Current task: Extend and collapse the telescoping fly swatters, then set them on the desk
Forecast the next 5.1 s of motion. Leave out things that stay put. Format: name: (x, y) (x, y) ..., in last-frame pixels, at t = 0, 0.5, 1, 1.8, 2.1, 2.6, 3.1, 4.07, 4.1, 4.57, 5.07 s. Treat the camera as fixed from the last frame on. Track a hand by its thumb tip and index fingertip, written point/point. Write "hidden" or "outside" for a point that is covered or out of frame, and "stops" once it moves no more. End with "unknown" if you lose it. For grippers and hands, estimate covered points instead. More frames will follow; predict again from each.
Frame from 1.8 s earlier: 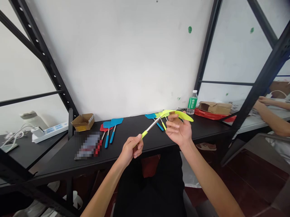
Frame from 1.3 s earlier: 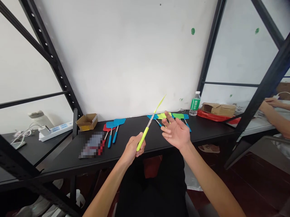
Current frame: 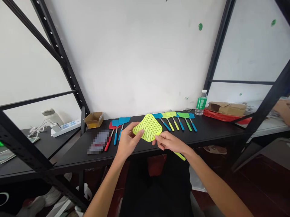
neon yellow telescoping fly swatter: (157, 136) (162, 127) (139, 124) (147, 127) (149, 127) (154, 128) (143, 123) (132, 131) (132, 131) (131, 132) (130, 133)
left hand: (144, 131)/(143, 126) (152, 138)/(156, 133) (116, 122)/(113, 119) (127, 125)/(127, 124) (129, 128)/(128, 126) (135, 129)/(135, 129) (121, 123)/(121, 124) (135, 127)/(132, 136) (135, 127)/(132, 137) (134, 128)/(131, 139) (133, 127)/(129, 140)
right hand: (155, 135)/(154, 146) (159, 130)/(161, 138) (165, 135)/(168, 140) (163, 136)/(171, 139) (163, 135)/(169, 138) (163, 134)/(169, 138) (168, 131)/(173, 135) (164, 136)/(170, 145) (164, 136)/(170, 145) (165, 136)/(174, 147) (165, 137)/(175, 147)

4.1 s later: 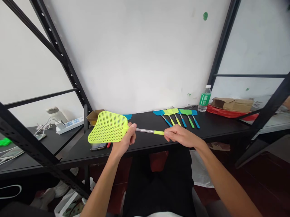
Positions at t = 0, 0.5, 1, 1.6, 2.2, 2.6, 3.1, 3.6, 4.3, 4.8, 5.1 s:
left hand: (135, 125)/(132, 134) (134, 125)/(131, 137) (133, 125)/(129, 137) (128, 123)/(126, 135) (132, 126)/(133, 133) (131, 125)/(132, 133) (129, 125)/(130, 132) (131, 126)/(132, 133) stops
right hand: (164, 134)/(171, 143) (165, 134)/(175, 145) (166, 135)/(176, 144) (168, 129)/(172, 136) (168, 126)/(171, 137) (167, 127)/(170, 134) (169, 123)/(170, 134) (169, 122)/(175, 132) (168, 124)/(169, 132) (168, 124)/(172, 134) (167, 126)/(168, 128)

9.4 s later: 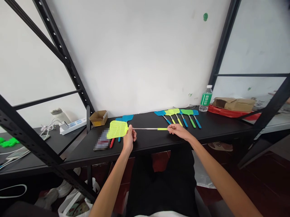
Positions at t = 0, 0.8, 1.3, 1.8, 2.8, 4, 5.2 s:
right hand: (167, 129)/(167, 131) (169, 124)/(171, 128) (170, 124)/(171, 128) (169, 124)/(171, 129) (169, 124)/(171, 128) (170, 124)/(171, 128) (169, 123)/(173, 132)

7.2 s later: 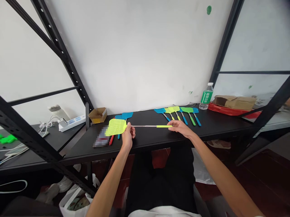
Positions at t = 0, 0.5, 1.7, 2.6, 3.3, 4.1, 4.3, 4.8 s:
left hand: (130, 123)/(133, 130) (132, 123)/(136, 130) (134, 123)/(138, 130) (134, 123)/(138, 131) (134, 123)/(139, 130) (136, 123)/(140, 130) stops
right hand: (169, 129)/(167, 126) (168, 127)/(169, 130) (170, 123)/(172, 132) (168, 127)/(169, 130) (168, 129)/(168, 128) (168, 129)/(168, 129) (168, 127)/(169, 132) (167, 131)/(167, 128)

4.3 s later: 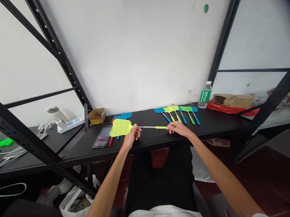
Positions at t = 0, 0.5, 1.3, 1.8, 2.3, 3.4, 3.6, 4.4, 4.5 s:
right hand: (167, 126)/(169, 132) (167, 130)/(166, 127) (167, 131)/(166, 128) (167, 126)/(171, 134) (166, 130)/(166, 130) (167, 127)/(167, 132) (166, 132)/(165, 128) stops

